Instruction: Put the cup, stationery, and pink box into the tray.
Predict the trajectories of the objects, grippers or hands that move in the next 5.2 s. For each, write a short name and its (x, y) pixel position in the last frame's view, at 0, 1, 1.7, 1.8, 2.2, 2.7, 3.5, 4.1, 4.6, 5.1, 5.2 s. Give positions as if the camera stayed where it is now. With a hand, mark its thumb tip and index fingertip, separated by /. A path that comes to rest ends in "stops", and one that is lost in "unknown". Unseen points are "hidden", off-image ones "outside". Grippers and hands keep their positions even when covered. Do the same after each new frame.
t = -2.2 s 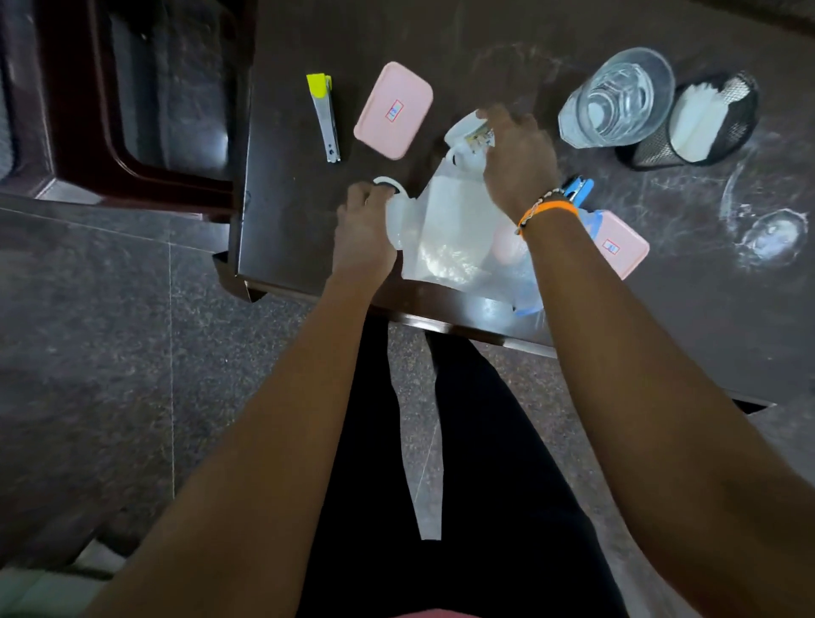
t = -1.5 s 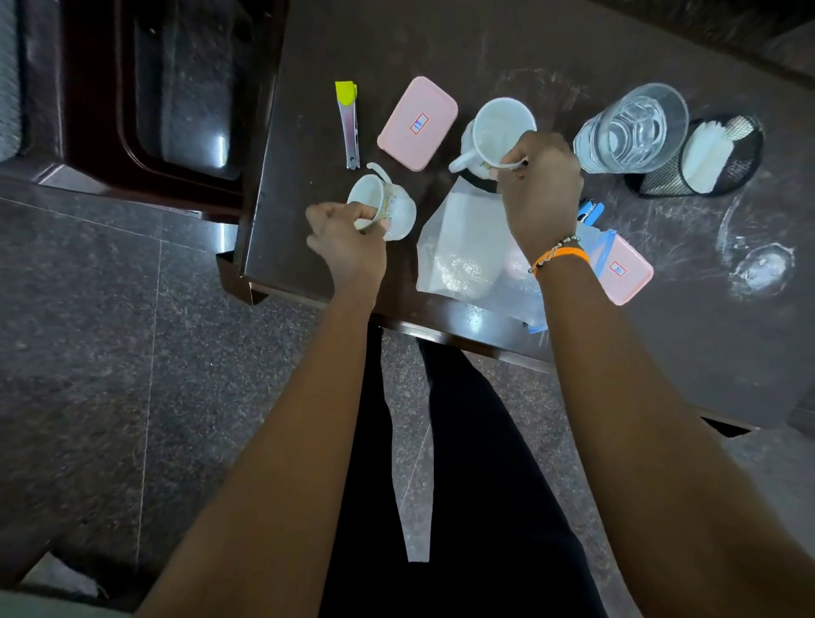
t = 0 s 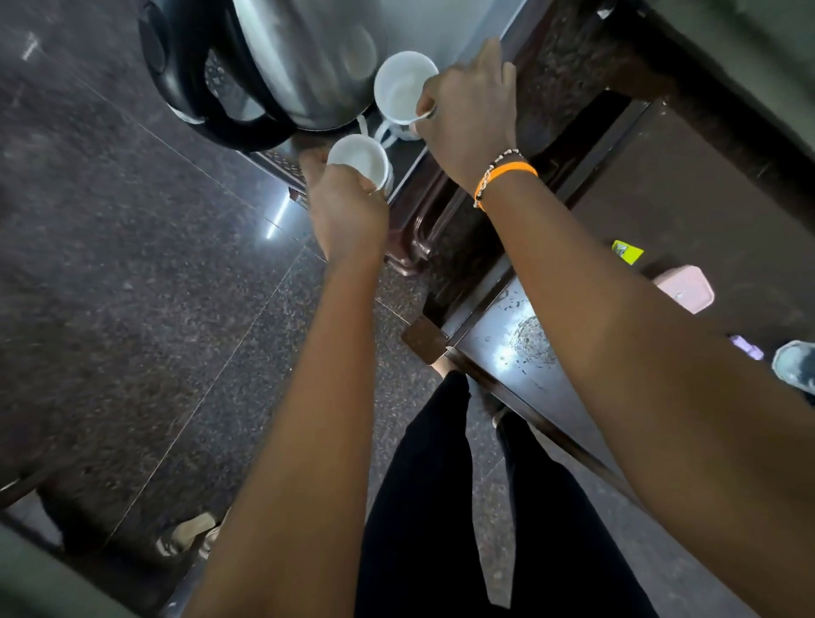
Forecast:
yellow-tipped stapler: (627, 252) (627, 252) (578, 210) (549, 161) outside outside outside stops
pink box: (685, 288) (669, 297) (656, 223) (639, 172) outside (526, 0) (462, 25) stops
pink box: (740, 436) (740, 436) (740, 436) (740, 436) (740, 436) (740, 436) (740, 436) (740, 436) (750, 432) (764, 442) (759, 437)
pink box: (792, 475) (792, 475) (792, 475) (792, 475) (792, 475) (792, 475) (792, 475) (792, 475) (792, 475) (792, 475) (782, 460)
clear zip bag with blue seal: (747, 430) (747, 430) (747, 430) (747, 430) (747, 430) (747, 430) (747, 430) (747, 430) (744, 422) (746, 415) (739, 412)
left hand: (373, 190)/(363, 185) (598, 298)/(589, 285) (568, 237)/(558, 233) (544, 195)/(533, 183) (441, 18)/(435, 12) (409, 11)/outside (492, 136)/(508, 117) (679, 402)/(688, 405) (704, 447)/(710, 450) (712, 472)/(729, 498) (716, 485)/(727, 510)
right hand: (423, 107)/(427, 92) (693, 301)/(723, 276) (698, 230)/(691, 222) (686, 183)/(680, 169) outside (580, 8)/outside (563, 73)/(542, 54) (755, 445)/(781, 425) (745, 464)/(739, 431) (785, 467)/(771, 445) (790, 486)/(791, 457)

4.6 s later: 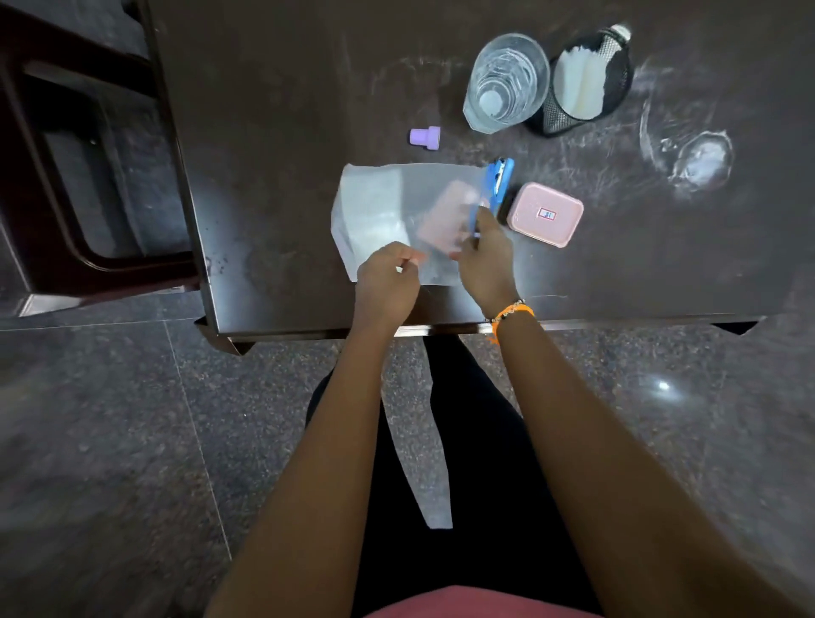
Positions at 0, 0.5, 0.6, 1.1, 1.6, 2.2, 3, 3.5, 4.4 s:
pink box: (447, 217) (449, 219) (448, 217) (441, 213) (448, 205) (446, 212) (198, 282) outside outside
pink box: (545, 214) (545, 214) (534, 207) (544, 210) (528, 217) (505, 239) (308, 197) outside outside
clear zip bag with blue seal: (410, 219) (404, 212) (404, 212) (427, 173) (425, 164) (403, 121) stops
left hand: (407, 264)/(424, 261) (454, 274)/(469, 288) (470, 282)/(486, 297) (421, 281)/(408, 261) (436, 262)/(422, 238) (440, 236)/(437, 239) (202, 317)/(191, 322) outside outside
right hand: (474, 245)/(462, 217) (518, 217)/(505, 204) (544, 227)/(536, 199) (556, 235)/(572, 193) (543, 230)/(554, 198) (535, 242)/(536, 232) (346, 196)/(336, 195) outside outside

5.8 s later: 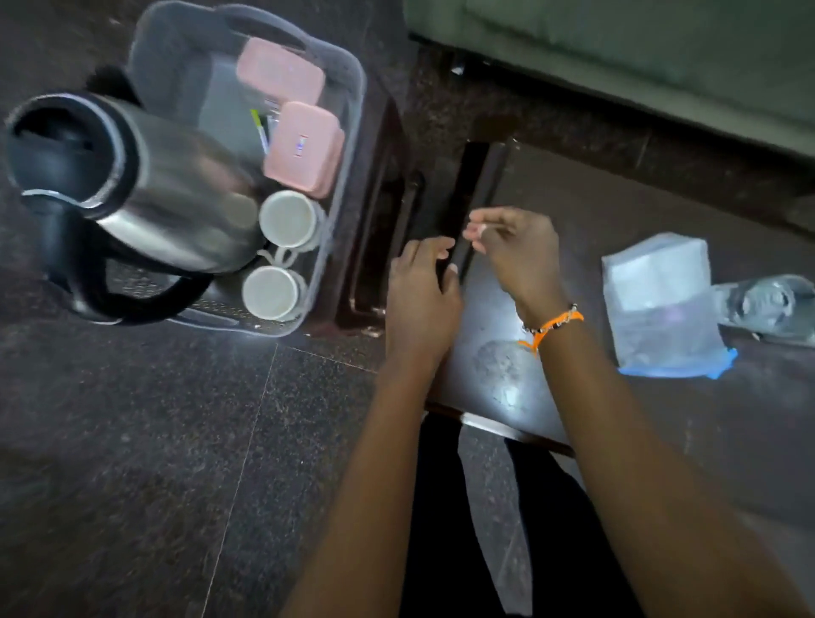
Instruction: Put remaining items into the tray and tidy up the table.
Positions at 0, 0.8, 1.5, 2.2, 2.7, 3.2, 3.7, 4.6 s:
clear zip bag with blue seal: (662, 306) (670, 310) (611, 363) (620, 360) stops
blue stapler: (725, 361) (725, 361) (725, 361) (701, 362) (678, 346) (476, 261) (327, 95) (345, 107)
small purple-capped bottle: (751, 334) (751, 334) (751, 334) (739, 301) (674, 328) (427, 310) (227, 118) (219, 108)
left hand: (447, 269)/(450, 243) (641, 379)/(642, 352) (648, 371)/(641, 342) (683, 287)/(690, 275) (638, 326)/(627, 310) (407, 300)/(423, 292) (247, 152)/(240, 110) (365, 189)/(373, 171)
right hand: (486, 233)/(470, 222) (680, 348)/(719, 330) (709, 379)/(708, 349) (722, 385)/(696, 356) (686, 363)/(683, 333) (481, 284)/(476, 258) (329, 109)/(331, 82) (409, 172)/(393, 174)

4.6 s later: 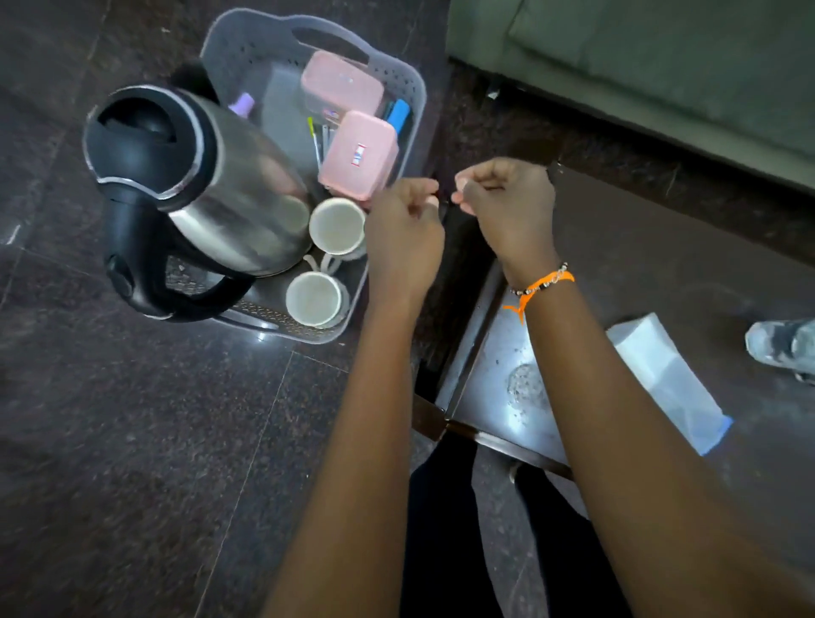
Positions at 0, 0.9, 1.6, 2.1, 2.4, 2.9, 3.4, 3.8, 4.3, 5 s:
clear zip bag with blue seal: (670, 382) (670, 382) (670, 382) (670, 382) (670, 382) (670, 382) (670, 382) (670, 382) (665, 399) (698, 420)
small white-capped bottle: outside outside outside (805, 427) (682, 346) (407, 194) (299, 144) stops
left hand: (425, 200)/(434, 183) outside outside (773, 401)/(797, 400) (618, 378)/(648, 372) (362, 274)/(366, 260) (349, 242)/(351, 225) (486, 302)/(504, 291) (660, 405)/(672, 401) (672, 465)/(692, 395)
right hand: (469, 186)/(452, 187) outside outside (807, 432)/(793, 426) (688, 357)/(668, 342) (412, 204)/(404, 187) (383, 190)/(362, 178) (564, 294)/(548, 280) (734, 449)/(740, 435) (769, 424)/(794, 435)

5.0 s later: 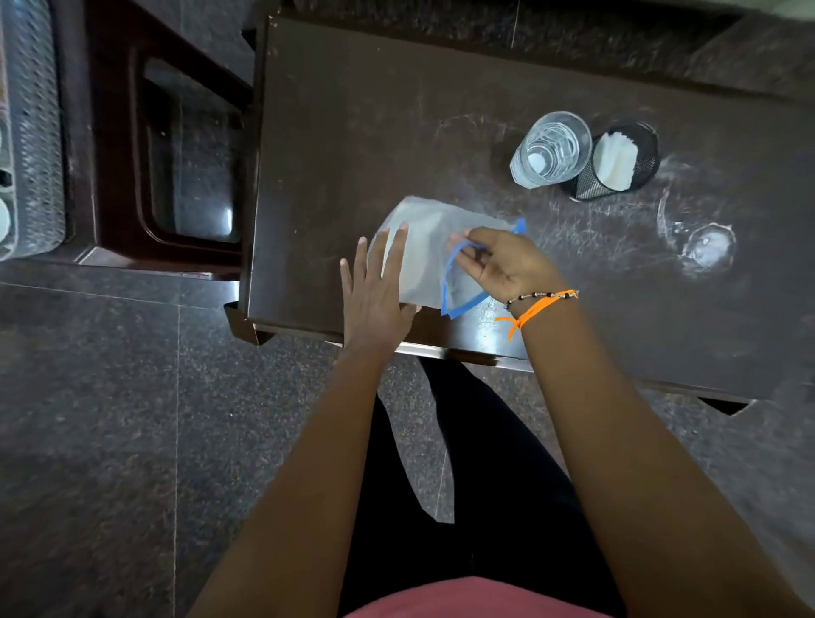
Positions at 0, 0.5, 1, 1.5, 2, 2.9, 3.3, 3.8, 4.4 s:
clear zip bag with blue seal: (439, 255) (422, 258) (384, 273) (309, 263) (163, 236) outside outside outside hidden
left hand: (410, 303)/(397, 227) (389, 261)/(401, 259) (315, 278)/(305, 265) (260, 304)/(244, 287) (35, 234)/(38, 234) outside outside (329, 187)/(343, 167) (541, 193)/(528, 163)
right hand: (465, 236)/(468, 237) (533, 181)/(530, 182) (440, 243)/(449, 215) (340, 251)/(332, 237) (172, 226)/(162, 168) outside (21, 56)/outside (399, 175)/(378, 158) (653, 201)/(661, 172)

